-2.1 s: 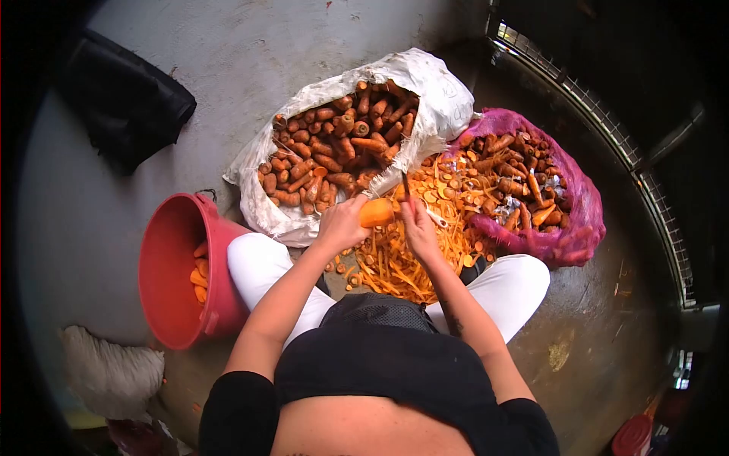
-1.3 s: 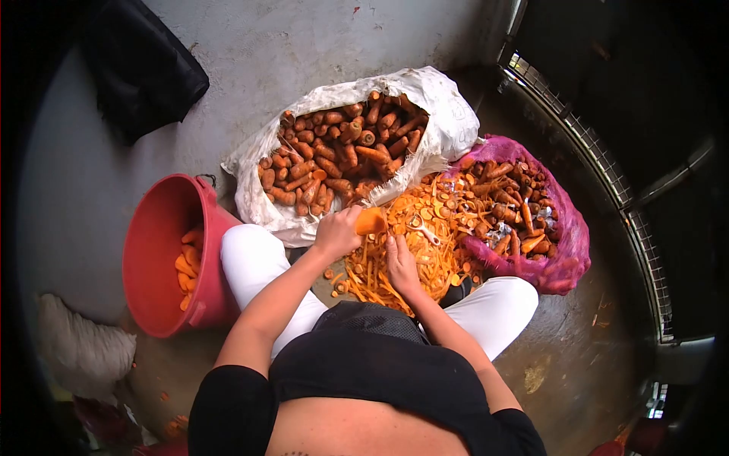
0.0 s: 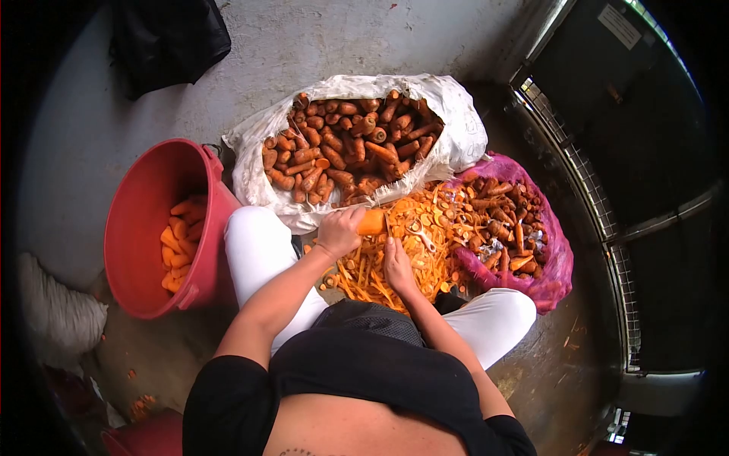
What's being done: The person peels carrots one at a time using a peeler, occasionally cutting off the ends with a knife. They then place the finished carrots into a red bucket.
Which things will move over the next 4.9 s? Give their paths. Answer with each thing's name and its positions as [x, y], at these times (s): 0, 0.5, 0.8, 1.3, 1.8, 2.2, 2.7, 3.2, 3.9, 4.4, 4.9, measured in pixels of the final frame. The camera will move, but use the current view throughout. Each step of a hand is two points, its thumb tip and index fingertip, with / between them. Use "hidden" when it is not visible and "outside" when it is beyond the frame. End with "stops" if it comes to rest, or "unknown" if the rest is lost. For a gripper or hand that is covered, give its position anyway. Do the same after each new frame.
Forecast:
thick peeled carrot: [368, 222] [369, 227] [369, 225] [367, 230] [369, 234] [368, 236] [366, 238] [363, 236] [374, 235] [375, 228] [373, 228]
small knife with pink-red handle: [388, 230] [388, 233] [387, 232] [386, 236] [386, 240] [387, 241] [386, 239] [413, 252] [398, 243] [392, 241] [390, 239]
left hand: [352, 230]/[360, 211] [354, 235]/[361, 217] [358, 236]/[360, 216] [359, 242]/[359, 223] [368, 251]/[363, 230] [367, 254]/[366, 242] [366, 253]/[368, 248] [369, 251]/[372, 242] [366, 245]/[369, 223] [363, 234]/[368, 214] [367, 232]/[367, 214]
right hand: [389, 238]/[388, 247] [390, 239]/[388, 249] [389, 238]/[385, 247] [388, 240]/[387, 247] [390, 243]/[389, 251] [390, 247]/[392, 254] [390, 247]/[391, 250] [415, 249]/[414, 255] [405, 243]/[398, 252] [395, 248]/[394, 251] [391, 248]/[392, 251]

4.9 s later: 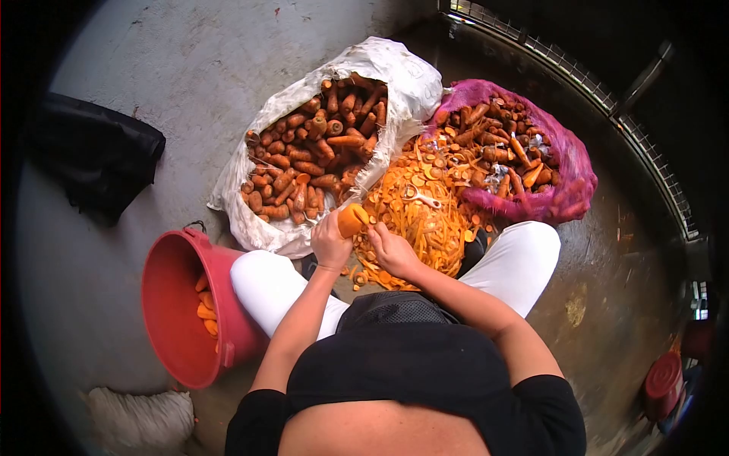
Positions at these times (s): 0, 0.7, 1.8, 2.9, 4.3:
thick peeled carrot: [351, 221] [348, 220] [343, 219] [348, 223] [334, 228]
small knife with pink-red handle: [368, 225] [369, 223] [364, 223] [365, 232] [412, 197]
left hand: [348, 228]/[338, 211] [351, 230]/[340, 216] [356, 229]/[344, 207] [364, 237]/[352, 211] [319, 213]/[335, 206]
right hand: [371, 233]/[377, 234] [372, 230]/[374, 229] [373, 231]/[382, 228] [372, 243]/[382, 235] [414, 195]/[409, 213]

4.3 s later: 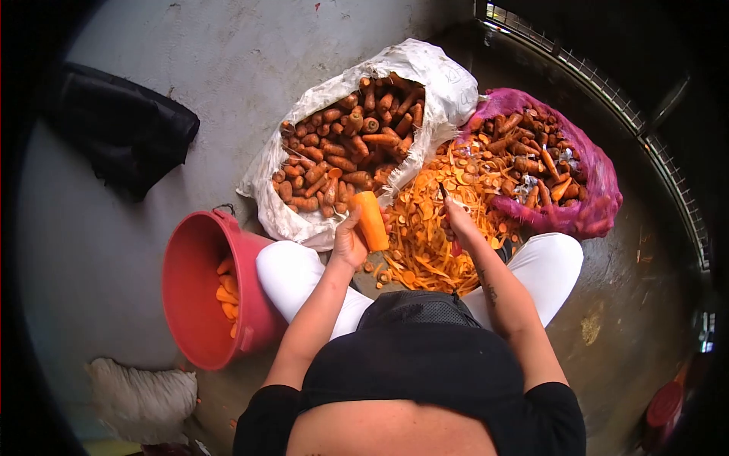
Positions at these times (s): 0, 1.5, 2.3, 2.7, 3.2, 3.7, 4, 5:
small knife with pink-red handle: [445, 198] [403, 217] [414, 218] [416, 215] [419, 213] [412, 216] [421, 218] [420, 217]
tapered unpeeled carrot: hidden hidden hidden hidden [294, 225] [342, 163] [353, 159] [353, 159]
long unpeeled carrot: hidden hidden [296, 185] [296, 185] [296, 185] [296, 185] [298, 189] [339, 182]
left hand: [356, 205]/[372, 200] [325, 188]/[324, 186] [293, 215]/[286, 225] [284, 220]/[280, 227] [287, 212]/[290, 224] [340, 163]/[348, 178] [315, 181]/[319, 192] [294, 169]/[293, 188]
right hand: [448, 197]/[441, 214] [402, 221]/[410, 219] [412, 220]/[420, 220] [412, 219]/[421, 219] [415, 217]/[422, 217] [408, 219]/[417, 220] [416, 222]/[422, 223] [416, 222]/[422, 223]

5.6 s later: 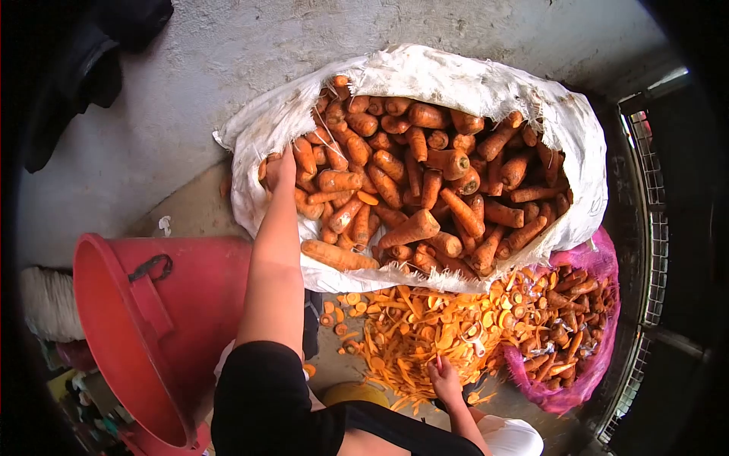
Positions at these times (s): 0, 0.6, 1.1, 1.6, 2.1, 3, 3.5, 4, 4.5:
small knife with pink-red handle: [439, 360] [435, 357] [440, 360] [441, 368] [445, 372] [495, 421] outside outside [488, 450]
large thick carrot: hidden [311, 201] [311, 201] [330, 202] [356, 236] [465, 371] [465, 444] [472, 434] [473, 430]
medium unpeeled carrot: [273, 171] [399, 213] [382, 228] stops
left hand: [289, 145]/[277, 165] [401, 234]/[372, 210] [303, 203]/[300, 213] [341, 208]/[314, 199] [387, 196]/[362, 183] [471, 353]/[471, 324] [442, 417]/[456, 412] [449, 405]/[464, 399] [446, 400]/[463, 397]
right hand: [429, 365]/[433, 369] [425, 360]/[430, 363] [432, 363]/[434, 367] [432, 369]/[434, 371] [434, 374]/[439, 374] [479, 402]/[478, 394] [478, 452]/[469, 435] [477, 436]/[468, 419] [476, 430]/[468, 412]

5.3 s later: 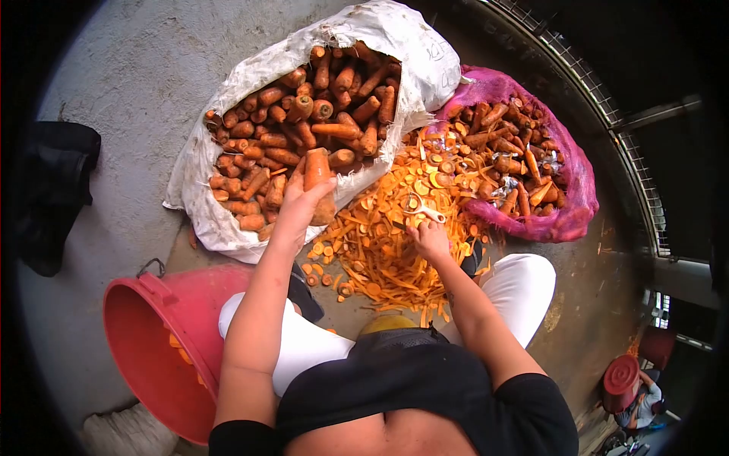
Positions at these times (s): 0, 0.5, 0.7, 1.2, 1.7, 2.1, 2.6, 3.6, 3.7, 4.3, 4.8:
small knife with pink-red handle: [410, 229] [425, 230] stops
white Y-shaped peeler: [423, 209] [424, 205] [425, 194] [413, 215] [413, 215] [416, 244] [410, 266] [416, 248] [430, 225] [420, 208] [404, 260]
large thick carrot: [319, 186] [330, 197] [332, 201] [357, 251] [383, 242] [388, 247] [391, 267] [398, 280] [398, 276] [378, 242] [383, 257]
left hand: [333, 178]/[329, 171] [323, 174]/[336, 181] [329, 177]/[341, 187] [338, 224]/[366, 229] [379, 213]/[395, 210] [379, 220]/[401, 221] [390, 231]/[408, 239] [391, 256]/[409, 265] [392, 256]/[410, 264] [391, 233]/[381, 218] [379, 224]/[400, 229]
right hand: [413, 228]/[422, 227] [422, 213]/[428, 207] [427, 206]/[430, 201] [431, 222]/[430, 227] [430, 210]/[433, 224] [425, 218]/[435, 232] [412, 244]/[430, 253] [421, 216]/[436, 231] [432, 193]/[443, 211] [433, 185]/[439, 203] [410, 233]/[427, 243]

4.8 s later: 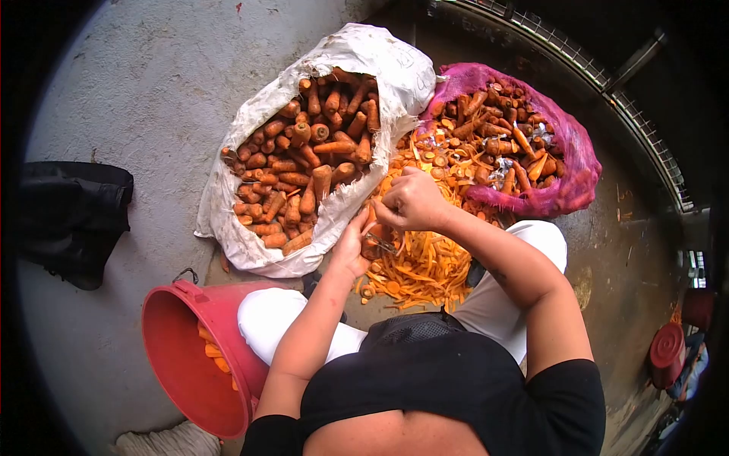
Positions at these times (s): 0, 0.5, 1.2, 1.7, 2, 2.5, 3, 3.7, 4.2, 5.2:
white Y-shaped peeler: [385, 231] [416, 186] [389, 236] [410, 178] [392, 220] [407, 201] [389, 218] [410, 169] [385, 236] [383, 233]
left hand: [363, 208]/[383, 210] [366, 220]/[387, 222] [366, 216]/[386, 215] [360, 214]/[385, 216] [361, 212]/[380, 211] [368, 220]/[389, 224] [352, 208]/[373, 204] [361, 214]/[386, 217] [358, 210]/[378, 211] [354, 208]/[373, 206]
right hand: [379, 204]/[398, 212] [409, 159]/[424, 171] [381, 205]/[401, 215] [411, 150]/[427, 168] [385, 187]/[399, 200] [401, 167]/[416, 183] [382, 186]/[397, 199] [414, 150]/[427, 165] [378, 204]/[400, 213] [375, 198]/[392, 209]

